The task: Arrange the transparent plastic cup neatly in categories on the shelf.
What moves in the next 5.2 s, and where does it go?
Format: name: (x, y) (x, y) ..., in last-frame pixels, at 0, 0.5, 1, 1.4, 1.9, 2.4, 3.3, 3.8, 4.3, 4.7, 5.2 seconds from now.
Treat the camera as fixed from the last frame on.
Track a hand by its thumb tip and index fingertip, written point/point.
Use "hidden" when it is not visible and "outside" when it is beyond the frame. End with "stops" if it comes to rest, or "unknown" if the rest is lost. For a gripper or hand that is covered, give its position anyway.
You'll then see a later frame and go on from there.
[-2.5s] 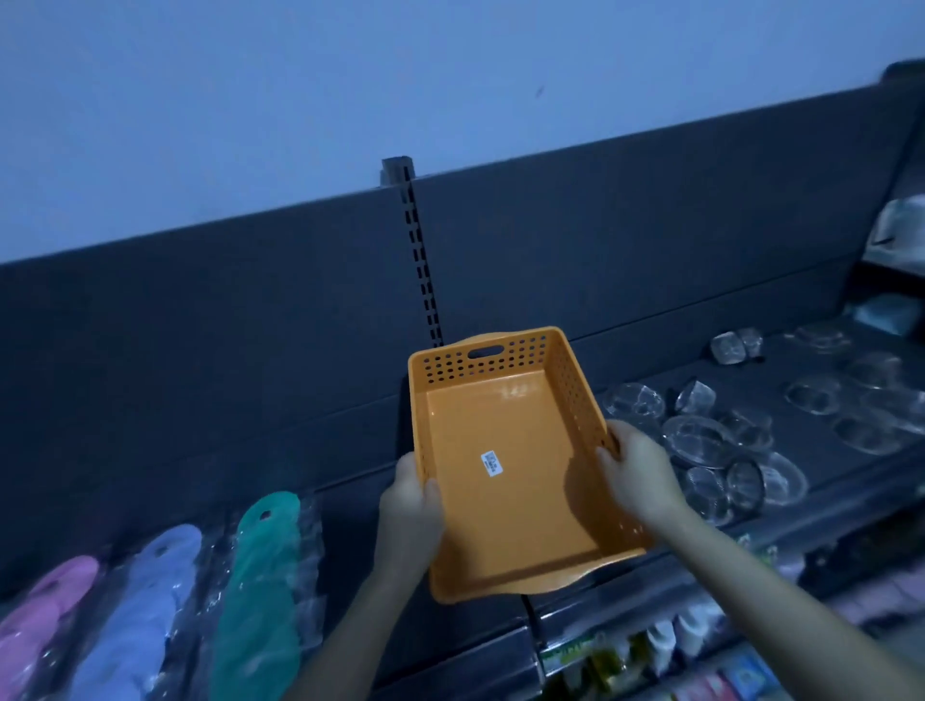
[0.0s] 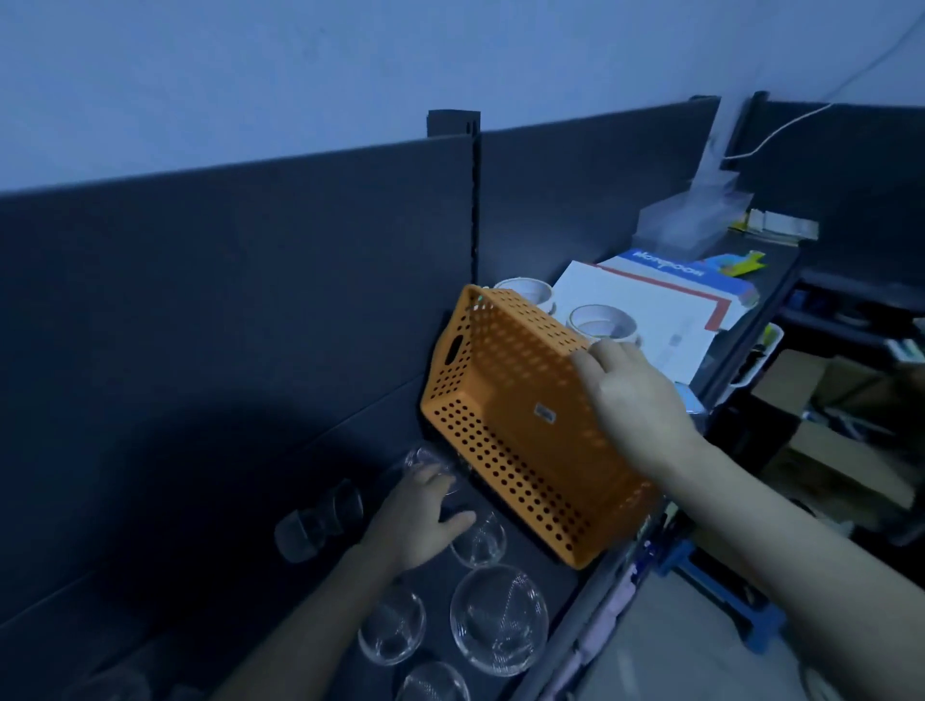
orange plastic basket: hidden hidden (519, 444) (336, 537) (336, 537) (336, 537) (336, 537) (336, 537) (336, 537) (336, 537) hidden
wide clear plastic bowl: (429, 470) (424, 472) (404, 491) stops
left hand: (473, 510)/(452, 469) (480, 496)/(454, 462) (445, 538)/(422, 502) (412, 620)/(399, 547) (337, 650)/(326, 589) outside outside outside outside outside outside

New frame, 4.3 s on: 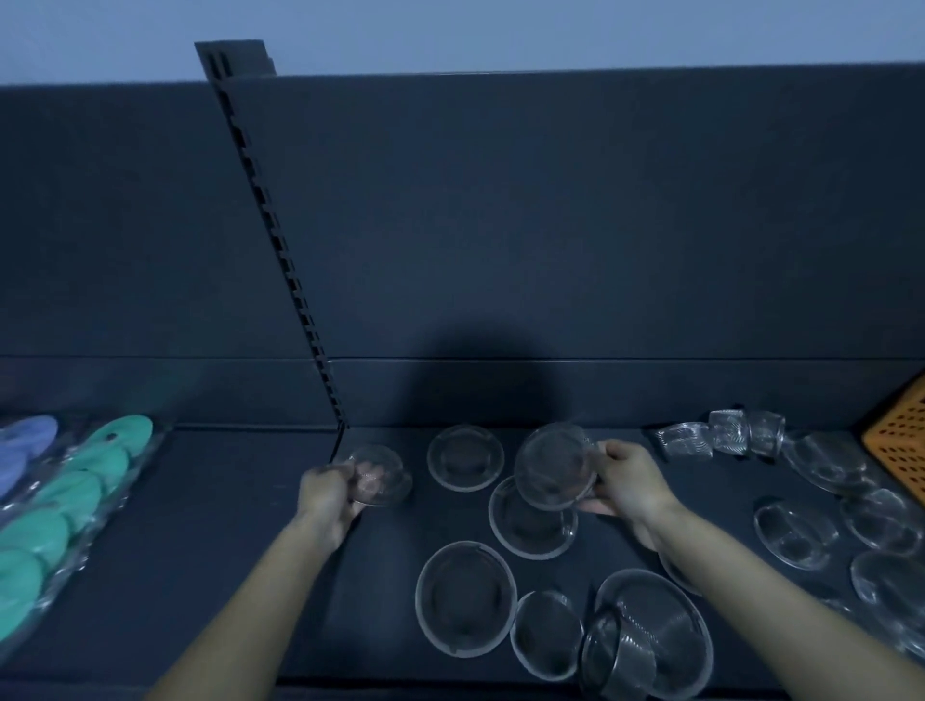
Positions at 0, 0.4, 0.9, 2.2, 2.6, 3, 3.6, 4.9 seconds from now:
wide clear plastic bowl: (377, 476) (398, 467) (386, 455) (372, 454) stops
wide clear plastic bowl: (556, 465) (539, 464) (525, 466) (375, 506) (379, 513) (365, 521) stops
wide clear plastic bowl: (532, 517) (532, 517) (532, 517) (528, 515) (515, 491) (519, 497) (510, 506) (458, 519)
wide clear plastic bowl: (465, 598) (465, 598) (465, 598) (465, 598) (465, 598) (465, 598) (468, 594) (343, 611)
left hand: (351, 469)/(362, 465) (394, 482)/(365, 448) (393, 458)/(384, 420) (379, 521)/(373, 465) (382, 528)/(378, 470) (371, 534)/(363, 483) (464, 628)/(470, 540) (360, 600)/(354, 537)
right hand: (589, 456)/(580, 467) (569, 454)/(558, 456) (553, 452)/(537, 455) (523, 534)/(510, 489) (509, 503)/(510, 453) (512, 507)/(512, 457) (505, 515)/(502, 462) (455, 537)/(438, 482)

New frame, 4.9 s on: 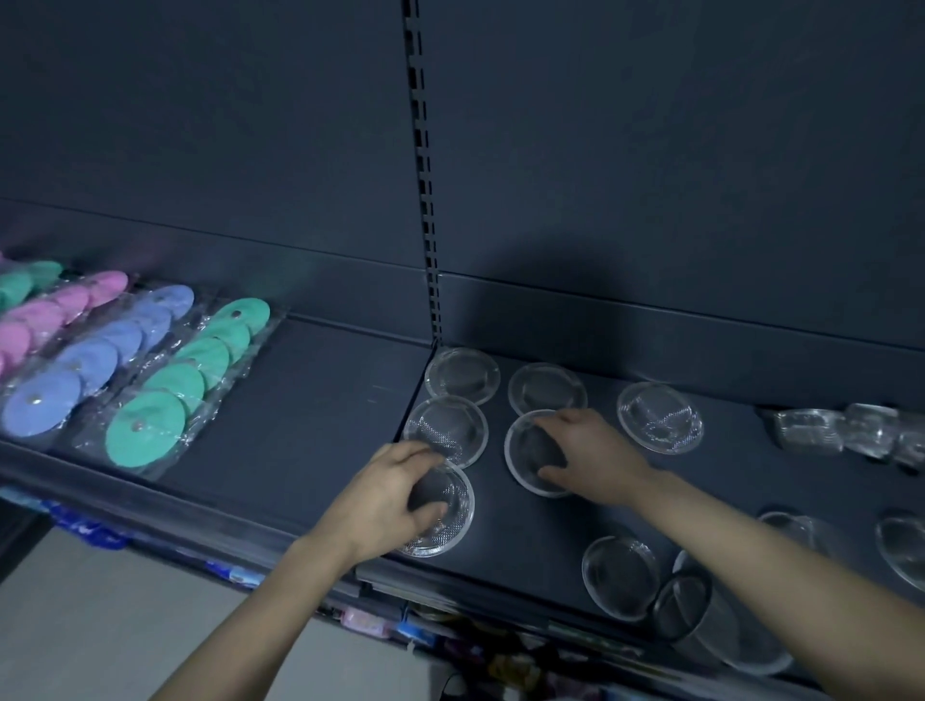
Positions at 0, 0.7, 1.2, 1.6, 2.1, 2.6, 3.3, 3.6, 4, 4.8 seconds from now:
wide clear plastic bowl: (737, 619) (737, 619) (737, 619) (729, 591) (767, 526) (829, 485) (810, 467) (796, 479) (799, 479) (631, 441)
wide clear plastic bowl: hidden outside outside outside outside outside outside outside outside (780, 468)
small clear plastic cup: (622, 577) (622, 577) (662, 539) (655, 514) (656, 488) (756, 496) (792, 493) stops
small clear plastic cup: (691, 613) (691, 613) (691, 613) (680, 576) (684, 553) (857, 529) stops
left hand: (447, 501)/(446, 446) (579, 548)/(585, 487) (713, 537)/(701, 490) (701, 635)/(712, 545) (678, 596)/(705, 506) (800, 565)/(788, 456) (795, 471)/(837, 425) (866, 493)/(809, 449) (876, 513)/(835, 455) (657, 461)/(643, 393)
right hand: (539, 469)/(529, 414) (610, 453)/(605, 409) (755, 573)/(715, 519) (729, 613)/(703, 536) (768, 535)/(775, 480) (833, 486)/(861, 445) outside outside outside (764, 478)/(784, 420)

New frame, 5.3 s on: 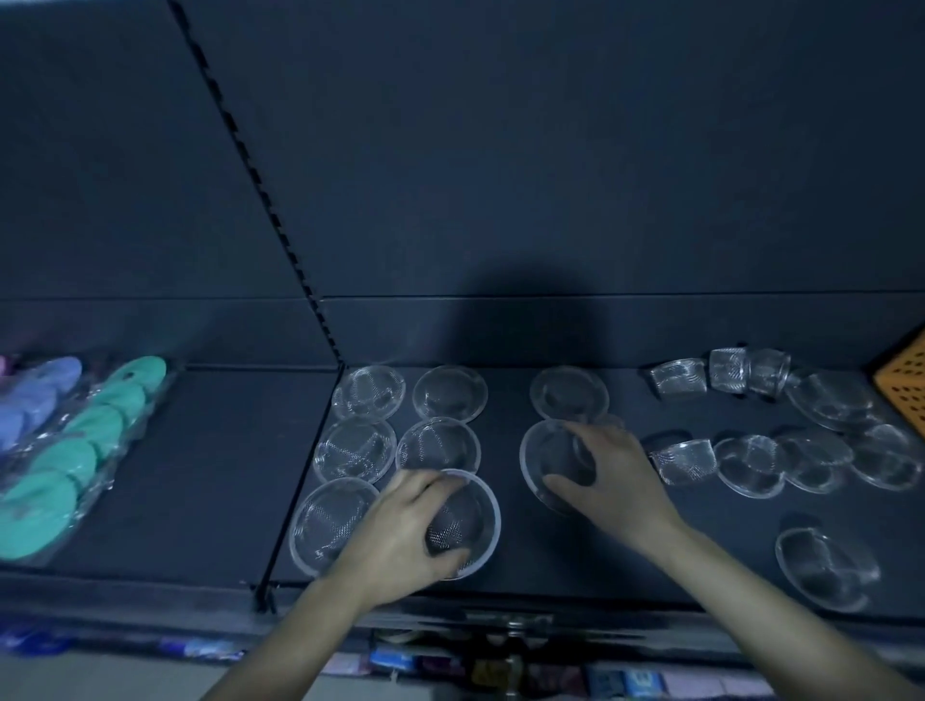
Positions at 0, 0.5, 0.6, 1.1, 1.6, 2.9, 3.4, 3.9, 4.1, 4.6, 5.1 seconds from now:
wide clear plastic bowl: (569, 395) (569, 395) (569, 395) (569, 395) (569, 395) (568, 396) (539, 395) stops
wide clear plastic bowl: (452, 523) (428, 531) stops
wide clear plastic bowl: (561, 464) (589, 473) (598, 473) (565, 434) (582, 457) (609, 451) (549, 454) (537, 461) stops
small clear plastic cup: (684, 463) (684, 463) (684, 463) (684, 463) (684, 463) (684, 463) (684, 463) (684, 463) (684, 463) (684, 463) (724, 457)
small clear plastic cup: (827, 568) (827, 568) (827, 568) (827, 568) (827, 568) (827, 568) (827, 568) (827, 568) (827, 568) (822, 562) (825, 538)
left hand: (470, 550)/(468, 476) (443, 553)/(451, 480) (444, 548)/(450, 476) (454, 557)/(451, 473) (444, 551)/(449, 473) (550, 401)/(588, 376) (482, 421)/(487, 402) (485, 437)/(494, 415) (524, 449)/(539, 426) (678, 483)/(723, 460) (691, 462)/(731, 415)
right hand: (546, 479)/(557, 424) (574, 485)/(586, 437) (581, 485)/(593, 439) (552, 446)/(564, 400) (568, 470)/(574, 422) (598, 462)/(600, 411) (533, 466)/(546, 417) (529, 461)/(548, 418) (635, 474)/(646, 436) (819, 545)/(814, 531) (860, 449)/(848, 445)

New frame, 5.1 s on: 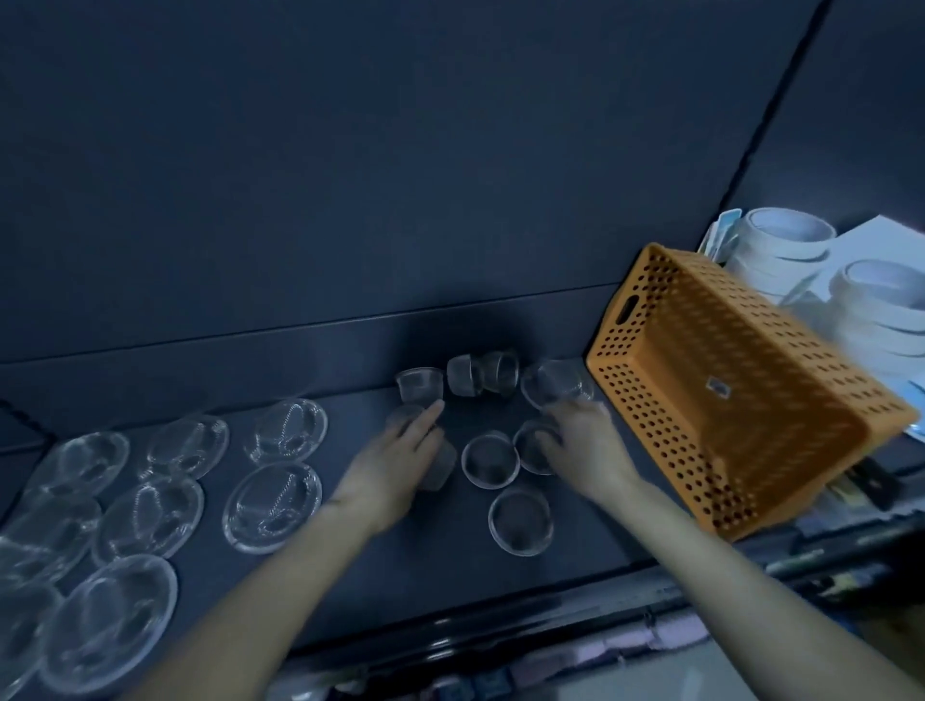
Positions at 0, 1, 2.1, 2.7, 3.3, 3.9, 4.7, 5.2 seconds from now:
wide clear plastic bowl: (558, 384) (544, 358) (256, 594) (251, 591) (243, 578) stops
small clear plastic cup: (435, 463) (406, 491) (402, 502) stops
left hand: (413, 473)/(444, 420) (424, 516)/(390, 446) (123, 613)/(139, 577) (171, 597)/(157, 547) (262, 550)/(263, 504) (413, 416)/(392, 385) (421, 392)/(388, 374) (433, 395)/(404, 374)
right hand: (542, 432)/(540, 429) (532, 367)/(555, 334) (237, 617)/(234, 543) (259, 624)/(261, 499) (383, 487)/(379, 460) (475, 406)/(467, 375) (456, 395)/(471, 369) (463, 394)/(473, 369)

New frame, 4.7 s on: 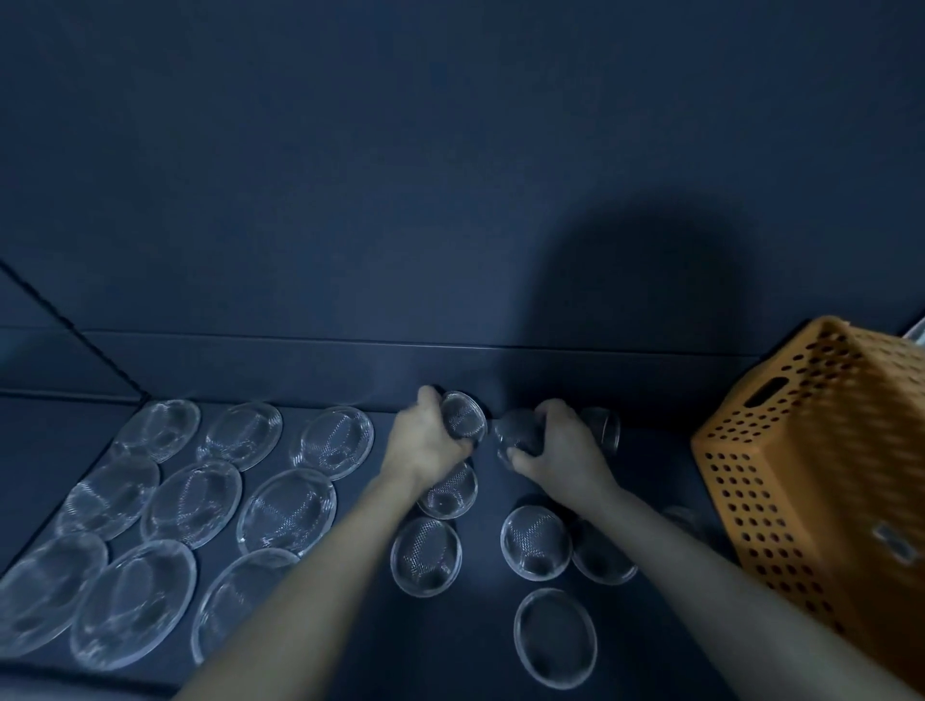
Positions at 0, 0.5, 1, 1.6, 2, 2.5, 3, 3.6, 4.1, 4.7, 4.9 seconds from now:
small clear plastic cup: (600, 429) (600, 429) (631, 431) (585, 456) stops
small clear plastic cup: (604, 552) (604, 552) (604, 552) (604, 552) (604, 552) (604, 552) (604, 552) (601, 563) (598, 572) (586, 510) (586, 508)
small clear plastic cup: (536, 542) (536, 542) (536, 542) (536, 542) (536, 542) (529, 540) (530, 499) (522, 497) stops
left hand: (471, 439)/(441, 408) (486, 442)/(460, 409) (478, 478)/(452, 437) (464, 500)/(445, 464) (463, 499)/(440, 462) (452, 507)/(435, 473) (469, 502)/(448, 472) (470, 502)/(450, 472) (455, 526)/(434, 490) (435, 607)/(437, 523) (437, 603)/(436, 522)
right hand: (511, 451)/(536, 422) (520, 449)/(539, 421) (634, 468)/(619, 431) (582, 464)/(592, 424) (572, 456)/(603, 407) (545, 557)/(557, 538) (539, 512)/(550, 480) (519, 512)/(541, 476) (581, 564)/(592, 506) (576, 523)/(592, 471) (572, 521)/(592, 468)

